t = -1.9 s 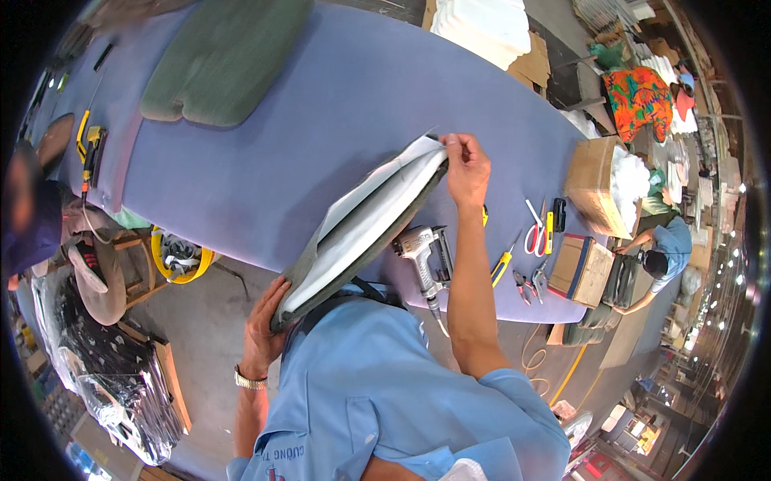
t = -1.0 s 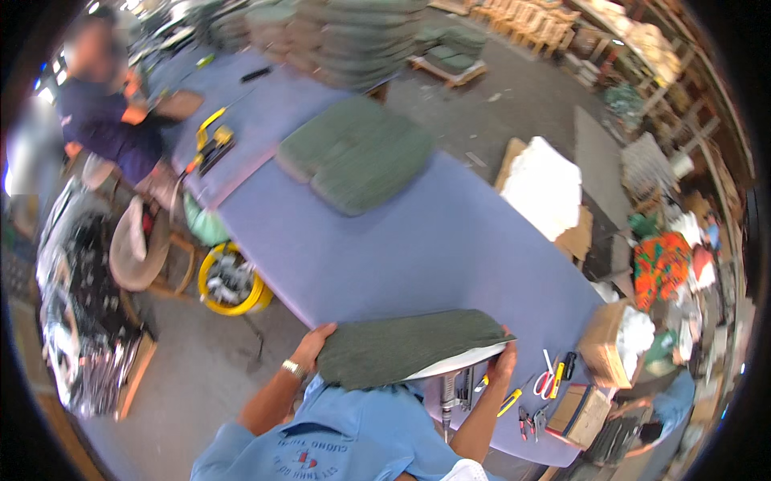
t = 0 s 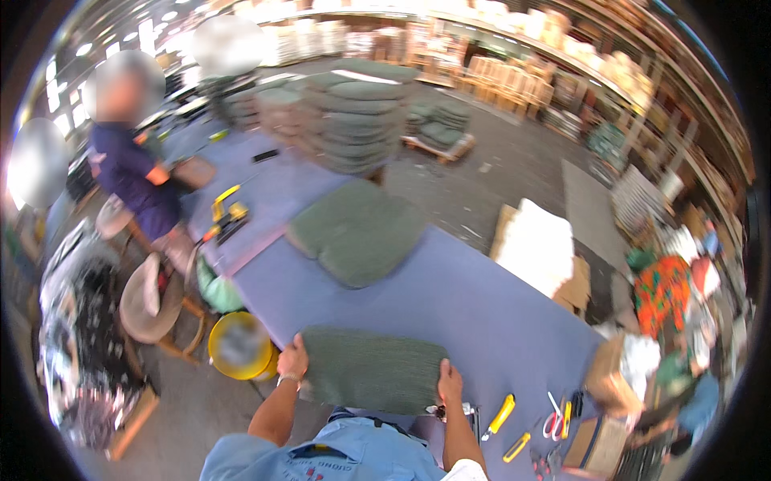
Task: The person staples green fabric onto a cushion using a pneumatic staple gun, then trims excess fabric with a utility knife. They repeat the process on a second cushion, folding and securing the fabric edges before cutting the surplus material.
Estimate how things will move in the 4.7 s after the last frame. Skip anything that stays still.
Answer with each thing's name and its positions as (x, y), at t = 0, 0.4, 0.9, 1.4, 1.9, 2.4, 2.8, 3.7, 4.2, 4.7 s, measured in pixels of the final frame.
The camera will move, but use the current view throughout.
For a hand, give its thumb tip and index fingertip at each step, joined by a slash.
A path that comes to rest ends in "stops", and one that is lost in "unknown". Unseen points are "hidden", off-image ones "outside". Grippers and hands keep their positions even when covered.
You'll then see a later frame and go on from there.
green fabric-covered cushion: (370, 370) (372, 367) (374, 366) (360, 368) (345, 334) (402, 155) (377, 210) stops
green fabric-covered cushion: (373, 71) (373, 71) (373, 71) (373, 71) (373, 71) (373, 71) (373, 71) (375, 81) (376, 84) (343, 70)
left hand: (299, 335)/(295, 347) (296, 335)/(297, 347) (304, 333)/(305, 353) (306, 336)/(310, 357) (327, 291)/(317, 302) (286, 197)/(293, 195) (267, 263)/(267, 261) (272, 243)/(269, 245) (270, 244)/(267, 247) (274, 236)/(271, 242)
right hand: (445, 361)/(447, 367) (453, 360)/(444, 369) (461, 356)/(455, 360) (453, 365)/(461, 368) (440, 394)/(445, 402) (467, 216)/(469, 223) (434, 251)/(436, 264) (409, 86)/(425, 86) (411, 81)/(420, 81) (433, 82)/(445, 91)

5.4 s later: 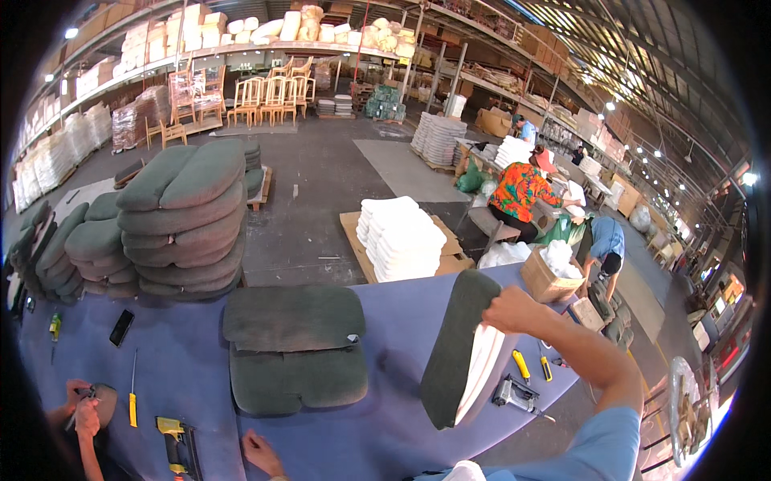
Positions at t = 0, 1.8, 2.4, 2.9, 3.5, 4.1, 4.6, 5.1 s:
green fabric-covered cushion: (467, 349) (360, 445) (378, 471) (437, 412) (504, 366) (509, 377) (462, 421) (501, 400)
silver pneumatic staple gun: (516, 394) (506, 392) (517, 372) stops
left hand: (253, 436)/(254, 433) (376, 468)/(380, 442) outside outside (482, 397)/(435, 392) (528, 374)/(503, 363) (510, 417)/(482, 396) (524, 365)/(488, 365)
right hand: (485, 325)/(499, 319) (507, 412)/(505, 398) (450, 376)/(440, 378) (498, 340)/(480, 330) (540, 332)/(513, 331) (535, 347)/(503, 350) (504, 392)/(492, 384) (519, 372)/(512, 375)

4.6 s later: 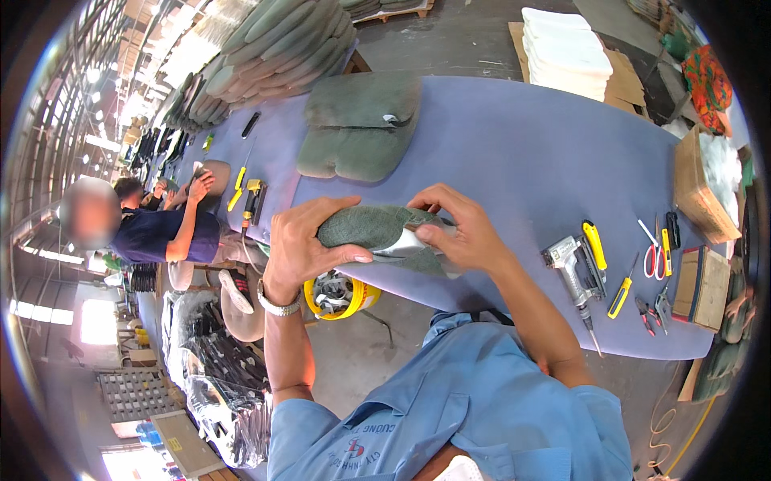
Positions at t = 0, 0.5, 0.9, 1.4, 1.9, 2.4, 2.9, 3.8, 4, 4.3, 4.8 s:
green fabric-covered cushion: (385, 237) (421, 245) (463, 242) (480, 238) (472, 228) (462, 221) (480, 232) (521, 220) (531, 215) (516, 203) (528, 207)
left hand: (373, 259)/(351, 201) (383, 189)/(391, 171) (427, 117)/(441, 157) (445, 103)/(477, 144) (443, 74)/(473, 104) (439, 84)/(464, 98) (488, 127)/(490, 113) (558, 127)/(555, 130) (566, 138)/(566, 137) (552, 129)/(555, 132) (561, 131)/(565, 141)
right hand: (416, 231)/(414, 209) (421, 209)/(440, 216) (462, 179)/(472, 199) (494, 172)/(491, 194) (479, 140)/(478, 161) (471, 125)/(465, 148) (502, 135)/(487, 155) (560, 139)/(556, 160) (567, 149)/(561, 168) (557, 137)/(542, 154) (562, 143)/(558, 162)

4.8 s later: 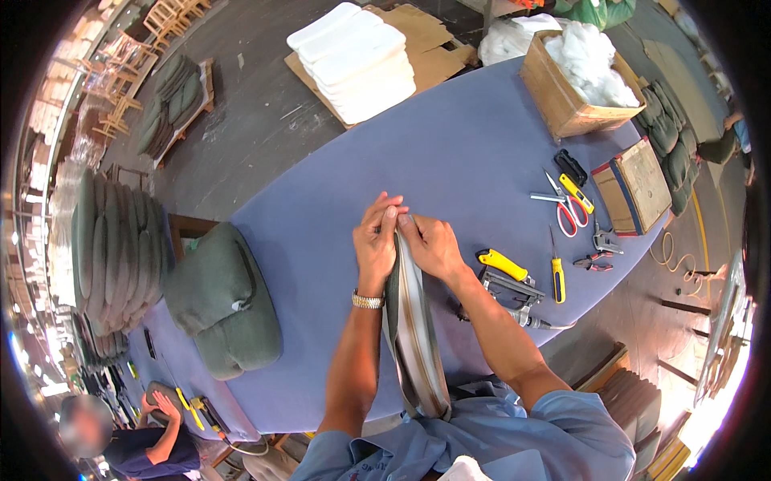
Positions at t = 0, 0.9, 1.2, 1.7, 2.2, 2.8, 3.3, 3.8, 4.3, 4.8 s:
green fabric-covered cushion: (413, 319) (386, 307) (350, 318) (371, 317) (358, 317) (363, 321) (372, 321) (360, 322) (357, 318) (347, 301)
left hand: (391, 206)/(403, 208) (365, 240)/(379, 238) (320, 258)/(333, 252) (353, 186)/(380, 210) (339, 227)/(365, 228) (343, 234)/(355, 225) (355, 258)/(366, 255) (305, 220)/(332, 217) (339, 242)/(350, 227) (356, 257)/(338, 214)
right hand: (402, 217)/(410, 234) (399, 245)/(406, 256) (326, 236)/(340, 215) (353, 249)/(362, 225) (359, 255)/(385, 256) (351, 237)/(368, 247) (361, 284)/(375, 282) (350, 293)/(369, 293) (365, 287)/(384, 289) (508, 322)/(497, 286)

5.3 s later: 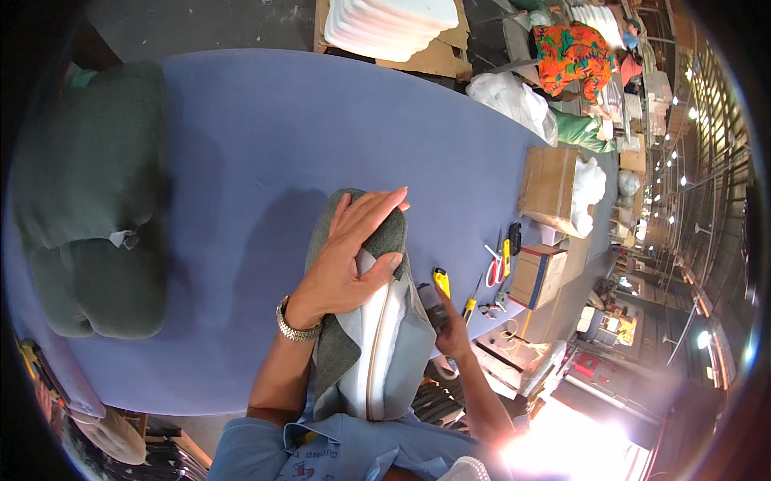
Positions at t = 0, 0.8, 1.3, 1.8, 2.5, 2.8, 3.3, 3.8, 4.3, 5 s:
green fabric-covered cushion: (367, 310) (351, 308) (336, 296) (360, 300) (341, 323) (324, 333) (384, 440) (436, 446) (395, 412) (365, 400)
silver pneumatic staple gun: (436, 315) (457, 303) (443, 292) (439, 263) (405, 247) (435, 302) (421, 355) stops
left hand: (392, 263)/(403, 189) (379, 270)/(393, 188) (369, 271)/(379, 191) (389, 153)/(397, 193) (342, 152)/(367, 195) (306, 145)/(339, 192) (454, 406)/(421, 364) (528, 449)/(523, 382) (356, 399)/(318, 393) (347, 418)/(336, 395)
right hand: (427, 328)/(441, 288) (441, 342)/(435, 248) (426, 325)/(407, 235) (430, 295)/(405, 208) (394, 278)/(370, 201) (411, 316)/(424, 268) (410, 337)/(415, 314) (475, 417)/(462, 397) (471, 446)/(445, 425) (396, 364)/(398, 354)

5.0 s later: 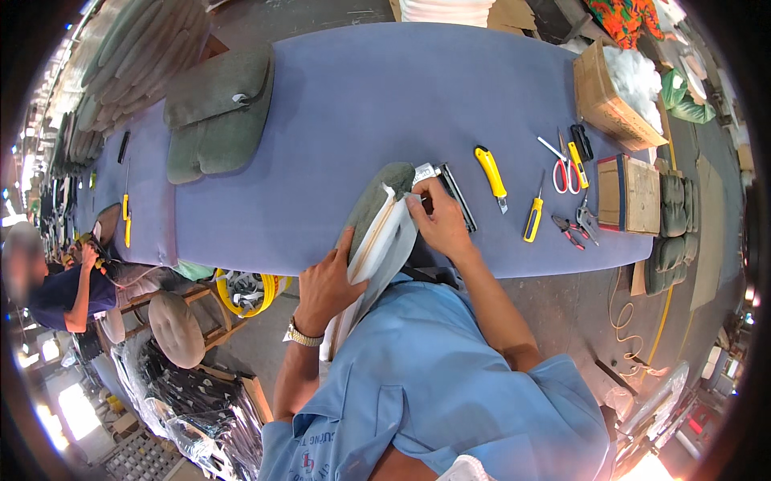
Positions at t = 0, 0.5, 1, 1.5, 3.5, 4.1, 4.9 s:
green fabric-covered cushion: (376, 247) (376, 244) (373, 245) (377, 240) (374, 235) (374, 221) (382, 230)
silver pneumatic staple gun: (443, 192) (443, 192) (443, 192) (443, 192) (444, 220) (435, 215) (459, 202)
left hand: (361, 282)/(346, 225) (364, 281)/(344, 225) (396, 219)/(389, 161) (388, 218)/(394, 181) (395, 223)/(403, 192) (390, 216)/(393, 175) (385, 216)/(403, 185)
right hand: (409, 201)/(415, 196) (401, 194)/(405, 187) (406, 192)/(410, 189) (403, 198)/(404, 191) (437, 239)/(434, 197) (430, 238)/(426, 187) (456, 218)/(468, 183)

